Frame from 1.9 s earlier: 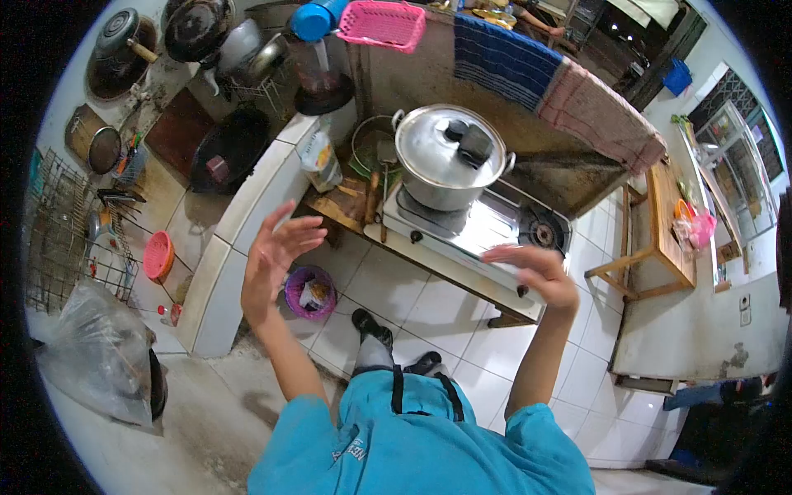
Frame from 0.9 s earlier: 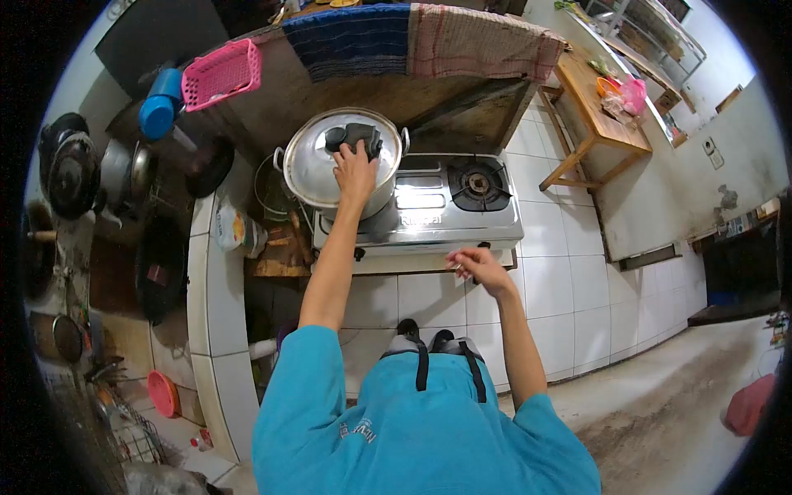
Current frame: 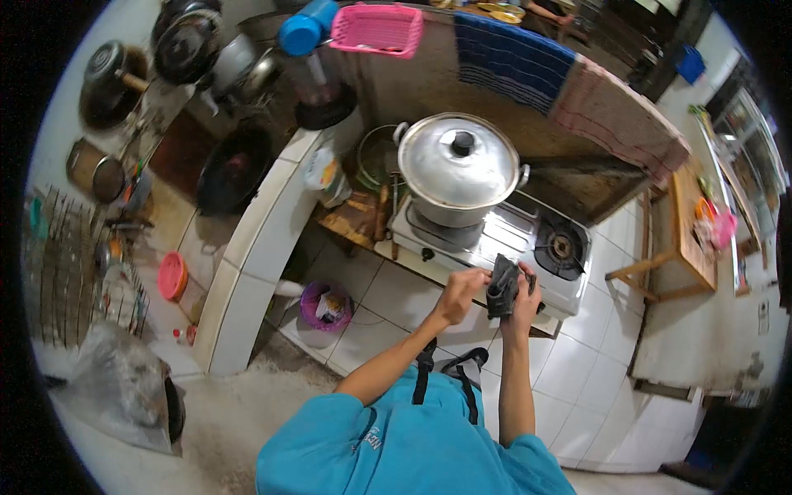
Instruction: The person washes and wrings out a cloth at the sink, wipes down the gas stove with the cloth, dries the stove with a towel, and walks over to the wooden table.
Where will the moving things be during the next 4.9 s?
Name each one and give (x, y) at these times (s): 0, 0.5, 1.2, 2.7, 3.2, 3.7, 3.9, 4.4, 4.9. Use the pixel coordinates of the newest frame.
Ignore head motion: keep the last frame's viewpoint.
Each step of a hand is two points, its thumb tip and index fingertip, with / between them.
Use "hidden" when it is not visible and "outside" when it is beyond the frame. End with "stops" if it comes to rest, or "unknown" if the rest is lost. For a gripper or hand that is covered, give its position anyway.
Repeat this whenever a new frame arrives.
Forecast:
dark grey cloth: (502, 286) (436, 305) (452, 259) (185, 257) (181, 267) (184, 256) (198, 262) (195, 260) (206, 262)
small pink square plastic container: (238, 165) (238, 165) (238, 165) (238, 165) (250, 161) (224, 187) (194, 181) (151, 217) (222, 168)
left hand: (483, 279)/(492, 273) (430, 278)/(447, 285) (432, 236)/(433, 246) (173, 246)/(176, 232) (172, 247)/(175, 245) (164, 255)/(168, 247) (178, 260)/(180, 248) (175, 254)/(181, 240) (191, 257)/(194, 251)
right hand: (525, 273)/(521, 264) (444, 281)/(449, 274) (485, 255)/(475, 249) (222, 169)/(217, 160) (265, 165)/(260, 151) (237, 185)/(239, 188) (211, 182)/(210, 181) (172, 228)/(170, 211) (233, 176)/(240, 154)

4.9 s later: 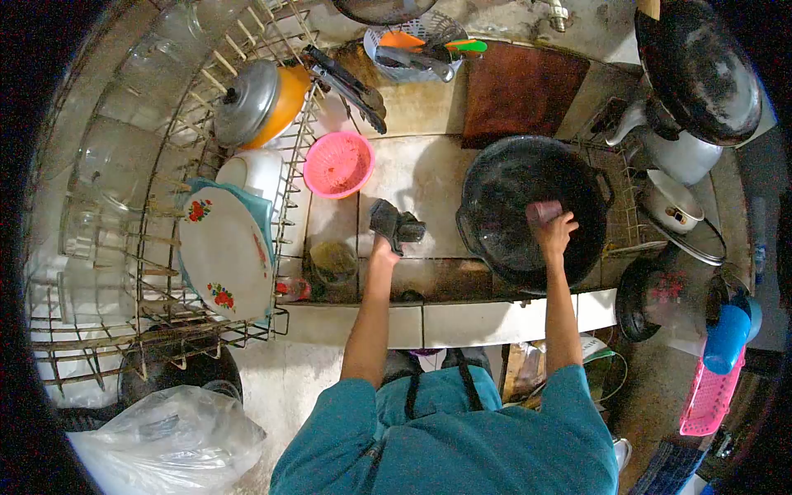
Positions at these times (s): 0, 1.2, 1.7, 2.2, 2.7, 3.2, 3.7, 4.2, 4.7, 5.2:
dark grey cloth: (395, 225) (405, 227) (403, 207) (397, 226) (393, 227) (390, 221) (400, 227) (398, 215) (390, 218) (379, 225)
small pink square plastic container: (543, 217) (404, 205) (501, 187) (530, 236) (463, 209) (366, 202) (539, 232) (448, 262) stops
left hand: (388, 215)/(398, 215) (392, 207)/(412, 211) (387, 197)/(404, 195) (384, 213)/(394, 216) (384, 209)/(403, 212) (382, 204)/(396, 202) (390, 213)/(396, 212) (389, 209)/(402, 208) (364, 213)/(359, 216) (364, 207)/(385, 212)
right hand: (532, 218)/(566, 215) (423, 214)/(445, 192) (505, 201)/(537, 190) (532, 246)/(544, 232) (482, 215)/(485, 207) (406, 209)/(428, 190) (547, 233)/(570, 234) (390, 212)/(402, 200) (390, 203)/(386, 206) (376, 208)/(375, 205)

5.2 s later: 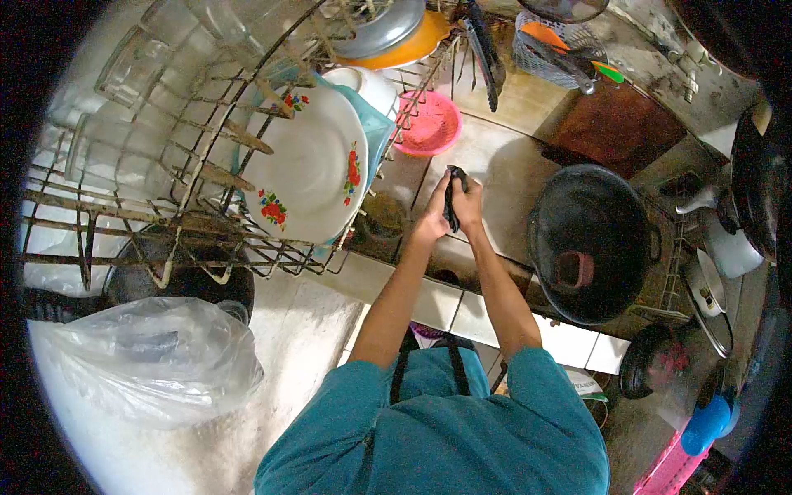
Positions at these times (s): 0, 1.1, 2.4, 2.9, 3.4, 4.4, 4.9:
dark grey cloth: (453, 197) (469, 210) (479, 216) (480, 207) (481, 198) (455, 182) (458, 203)
small pink square plastic container: (573, 270) (573, 270) (573, 270) (573, 270) (573, 270) (589, 210) (586, 241)
left hand: (446, 173)/(461, 186) (462, 192)/(457, 199) (466, 227)/(473, 189) (469, 210)/(473, 197) (475, 196)/(473, 189) (469, 187)/(452, 179) (464, 195)/(467, 203)
right hand: (457, 178)/(455, 176) (475, 194)/(468, 194) (469, 230)/(465, 220) (474, 229)/(482, 228) (487, 197)/(489, 196) (578, 222)/(606, 222) (592, 255)/(604, 242)

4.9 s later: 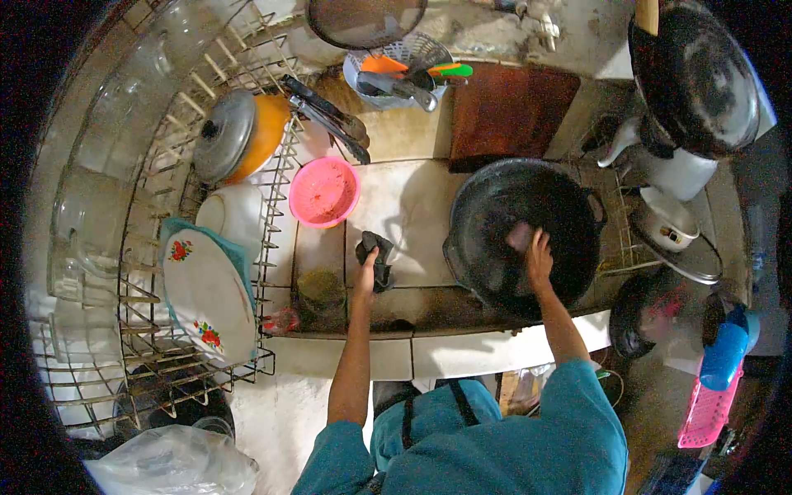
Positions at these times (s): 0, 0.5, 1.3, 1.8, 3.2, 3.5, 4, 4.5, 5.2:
dark grey cloth: (376, 259) (390, 250) (403, 255) (393, 259) (380, 264) (380, 273) (369, 277) (363, 284) (395, 268)
small pink square plastic container: (521, 236) (489, 257) (513, 225) (492, 257) (492, 257) (484, 248) (536, 259) (493, 246) (397, 257)
left hand: (377, 250)/(385, 254) (388, 243)/(397, 244) (403, 241)/(406, 242) (386, 242)/(382, 251) (372, 245)/(382, 249) (372, 253)/(383, 257) (362, 263)/(376, 266) (342, 267)/(365, 266) (386, 251)/(392, 250)
right hand: (534, 247)/(541, 229) (499, 261)/(500, 254) (514, 237)/(544, 231) (545, 114)/(567, 100) (515, 234)/(516, 216) (498, 245)/(495, 235) (539, 263)/(556, 250) (500, 255)/(497, 256) (408, 276)/(427, 250)

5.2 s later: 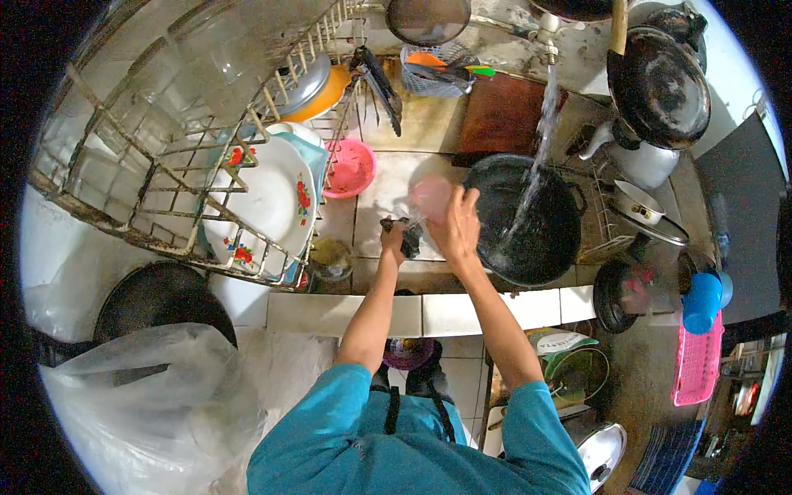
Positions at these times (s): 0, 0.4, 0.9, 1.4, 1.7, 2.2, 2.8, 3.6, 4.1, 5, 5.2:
dark grey cloth: (406, 236) (405, 236) (401, 233) (398, 236) (397, 236) (410, 230) (396, 220) (391, 236) (413, 228) (405, 234) (394, 236)
small pink square plastic container: (432, 198) (540, 254) (529, 245) (510, 243) (495, 226) (434, 188) (536, 238) (535, 212) (531, 167) stops
right hand: (436, 219)/(457, 194) (543, 252)/(565, 253) (535, 247)/(545, 251) (507, 254)/(507, 240) (502, 235)/(498, 236) (434, 209)/(455, 188) (537, 241)/(559, 243) (524, 197)/(516, 201) (421, 208)/(421, 213) (573, 57)/(588, 38) (561, 35)/(572, 15)

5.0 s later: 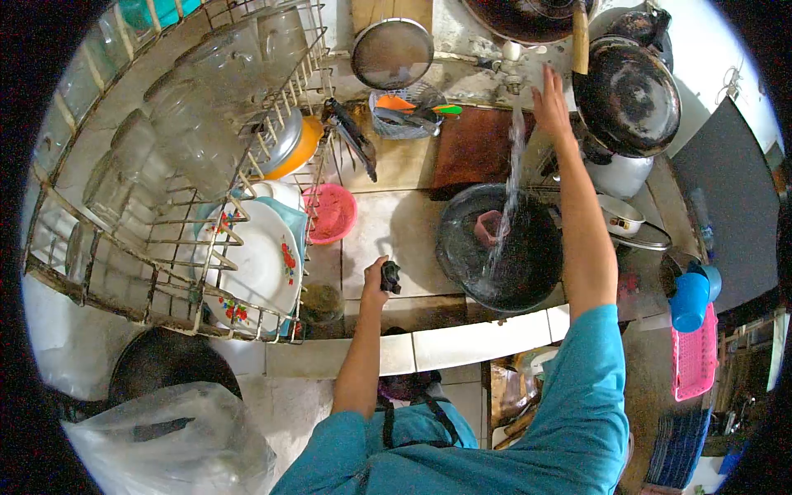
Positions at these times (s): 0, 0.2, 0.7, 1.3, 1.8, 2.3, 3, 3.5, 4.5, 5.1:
dark grey cloth: (390, 276) (379, 280) (370, 281) (380, 283) (372, 289) (372, 291) (374, 286) (376, 241) (389, 272) (391, 275)
small pink square plastic container: (491, 228) (491, 228) (491, 228) (491, 228) (506, 259) (485, 256) (476, 258) (422, 236) hidden hidden
left hand: (386, 255)/(390, 264) (377, 263)/(380, 267) (364, 260)/(366, 268) (382, 265)/(380, 274) (372, 273)/(370, 280) (373, 275)/(370, 282) (369, 267)/(372, 273) (379, 235)/(362, 220) (387, 275)/(383, 265) (394, 278)/(391, 270)
right hand: (536, 84)/(550, 62) (523, 61)/(533, 40) (529, 61)/(531, 60) (519, 171)/(537, 175) (480, 266)/(492, 266) (488, 269)/(494, 256) (483, 271)/(482, 265) (435, 253)/(430, 251) (387, 280)/(385, 272) (387, 281)/(388, 275)

